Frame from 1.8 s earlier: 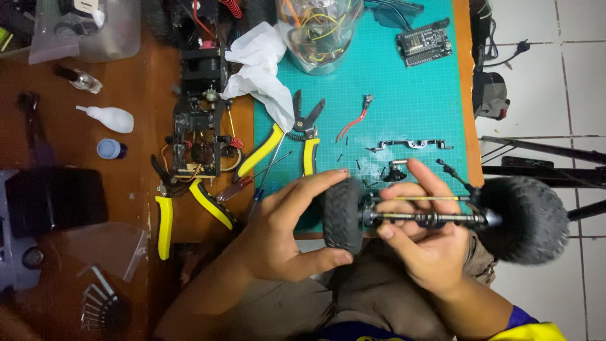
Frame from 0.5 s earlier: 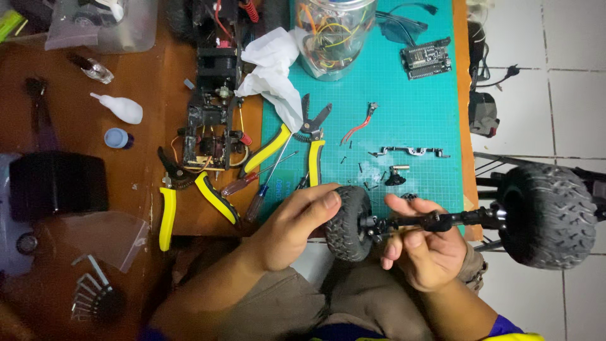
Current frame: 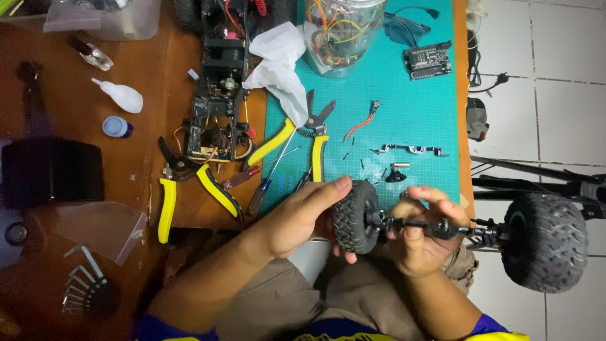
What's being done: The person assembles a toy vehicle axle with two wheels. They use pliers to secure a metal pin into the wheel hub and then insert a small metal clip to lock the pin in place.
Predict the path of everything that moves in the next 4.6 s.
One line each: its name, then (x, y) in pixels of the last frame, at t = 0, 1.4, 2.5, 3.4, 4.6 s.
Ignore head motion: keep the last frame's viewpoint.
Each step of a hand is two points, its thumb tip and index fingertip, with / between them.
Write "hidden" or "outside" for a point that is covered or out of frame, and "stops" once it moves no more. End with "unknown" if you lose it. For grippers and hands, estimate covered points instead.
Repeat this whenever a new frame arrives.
toy axle with two black wheels: (442, 229) (442, 200) (471, 215) (480, 214) (461, 212)
yellow-handled wire stripper pliers: (311, 129) (311, 129) (311, 129) (320, 129) (388, 234)
left hand: (341, 182)/(367, 218) (369, 222)/(369, 189) (311, 192)/(280, 166) (322, 194)/(279, 135) (352, 278)/(338, 214)
right hand: (410, 229)/(446, 206) (417, 210)/(447, 176) (451, 219)/(486, 194) (457, 220)/(484, 199) (439, 220)/(463, 199)

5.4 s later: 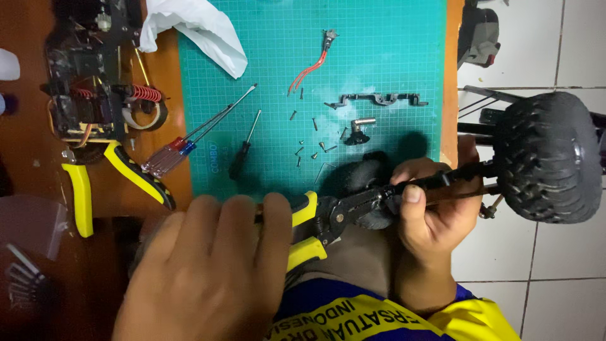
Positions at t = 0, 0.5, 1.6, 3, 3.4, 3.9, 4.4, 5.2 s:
yellow-handled wire stripper pliers: (329, 220) (332, 218) (330, 216) (339, 217) (341, 215) (354, 204) stops
left hand: (260, 246)/(264, 199) (265, 235)/(262, 206) (270, 228)/(263, 205) (275, 226)/(272, 213) (281, 223)/(274, 209) (280, 220)/(289, 208) (289, 210)/(292, 200) (299, 202)/(291, 194)

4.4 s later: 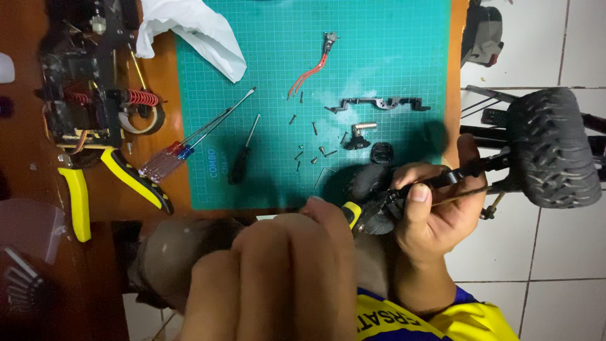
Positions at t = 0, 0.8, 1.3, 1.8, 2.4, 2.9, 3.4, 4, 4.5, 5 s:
yellow-handled wire stripper pliers: (358, 220) (356, 218) (352, 216) (363, 219) (374, 222) (377, 219) (372, 216) (371, 212) (378, 212) (371, 210)
left hand: (287, 223)/(289, 211) (296, 215)/(289, 206) (265, 219)/(272, 249) (284, 238)/(281, 252) (305, 238)/(308, 220) (311, 255)/(332, 212) (304, 232)/(312, 211) (322, 218)/(323, 209) (327, 221)/(324, 219) (331, 219)/(320, 225)
right hand: (418, 184)/(465, 150) (421, 184)/(464, 154) (421, 182)/(460, 161) (416, 183)/(456, 151) (419, 181)/(463, 140) (416, 177)/(451, 143) (420, 178)/(454, 147) (420, 177)/(452, 146) (419, 176)/(450, 144) (416, 177)/(447, 144)

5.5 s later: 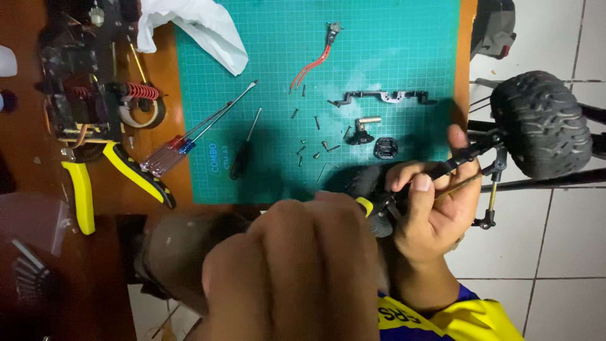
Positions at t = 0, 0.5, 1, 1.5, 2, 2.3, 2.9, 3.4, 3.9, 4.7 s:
toy axle with two black wheels: (443, 169) (442, 167) (443, 165) (444, 169) (436, 179) (436, 181) (429, 187) (420, 175) (420, 186) (424, 187)
yellow-handled wire stripper pliers: (368, 207) (371, 204) (357, 199) (258, 118) (276, 117) stops
left hand: (324, 212)/(309, 229) (322, 210)/(302, 237) (290, 226)/(269, 240) (260, 180)/(190, 128) (360, 234)/(354, 225) (366, 227)/(362, 217) (364, 218)/(358, 187) (370, 222)/(361, 203) (354, 221)/(350, 193) (378, 228)/(369, 190)
right hand: (421, 173)/(455, 140) (419, 172)/(453, 140) (420, 171)/(451, 139) (422, 181)/(461, 137) (401, 190)/(457, 138) (392, 195)/(457, 144) (383, 199)/(455, 155) (390, 188)/(454, 138) (378, 198)/(447, 151) (378, 200)/(444, 153)

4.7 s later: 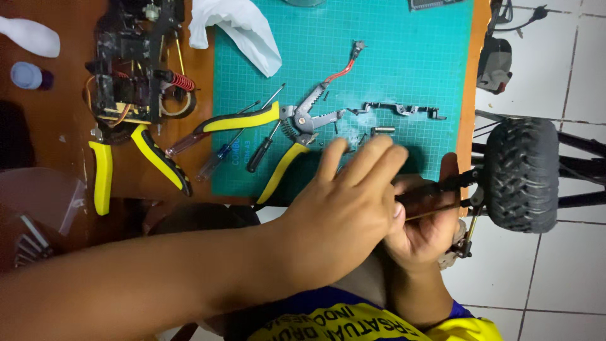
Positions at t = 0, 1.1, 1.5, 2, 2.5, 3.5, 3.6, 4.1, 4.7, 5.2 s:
toy axle with two black wheels: (436, 189) (432, 181) (414, 196) (396, 212) (392, 214) stops
yellow-handled wire stripper pliers: (298, 122) (308, 125) (301, 133) (331, 190) (329, 190) (328, 193) (327, 194) (329, 195) (330, 199) (332, 202)
left hand: (396, 219)/(388, 187) (298, 194)/(246, 109) (272, 184)/(238, 125) (291, 218)/(269, 162) (284, 200)/(267, 159) (282, 217)/(275, 162) (285, 220)/(276, 160) (290, 222)/(269, 180) (287, 233)/(276, 182) (295, 239)/(280, 189)
right hand: (391, 204)/(451, 163) (426, 206)/(439, 142) (419, 214)/(404, 158) (406, 226)/(389, 177) (399, 224)/(383, 180) (392, 224)/(376, 184) (391, 223)/(376, 185) (396, 225)/(376, 185) (395, 226)/(381, 183) (391, 223)/(381, 182)

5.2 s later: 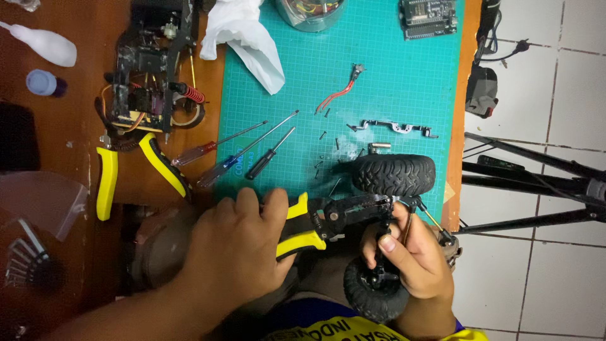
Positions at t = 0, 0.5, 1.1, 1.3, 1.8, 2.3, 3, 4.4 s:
toy axle with two black wheels: (383, 232) (381, 231) (367, 234) (369, 233) (369, 236) (373, 234) (363, 230) (383, 224)
yellow-handled wire stripper pliers: (327, 219) (328, 223) (337, 244) (312, 233) (311, 227) (311, 225) (304, 225) (353, 217)
left hand: (291, 256)/(277, 206) (297, 266)/(281, 213) (305, 286)/(287, 224) (289, 276)/(268, 220) (281, 265)/(266, 217) (279, 260)/(265, 213) (284, 265)/(269, 208) (296, 236)/(327, 190)
right hand: (384, 239)/(374, 200) (379, 239)/(375, 200) (369, 244)/(365, 201) (370, 240)/(357, 207) (370, 244)/(356, 217) (374, 245)/(371, 203) (360, 239)/(365, 224) (401, 206)/(373, 218)

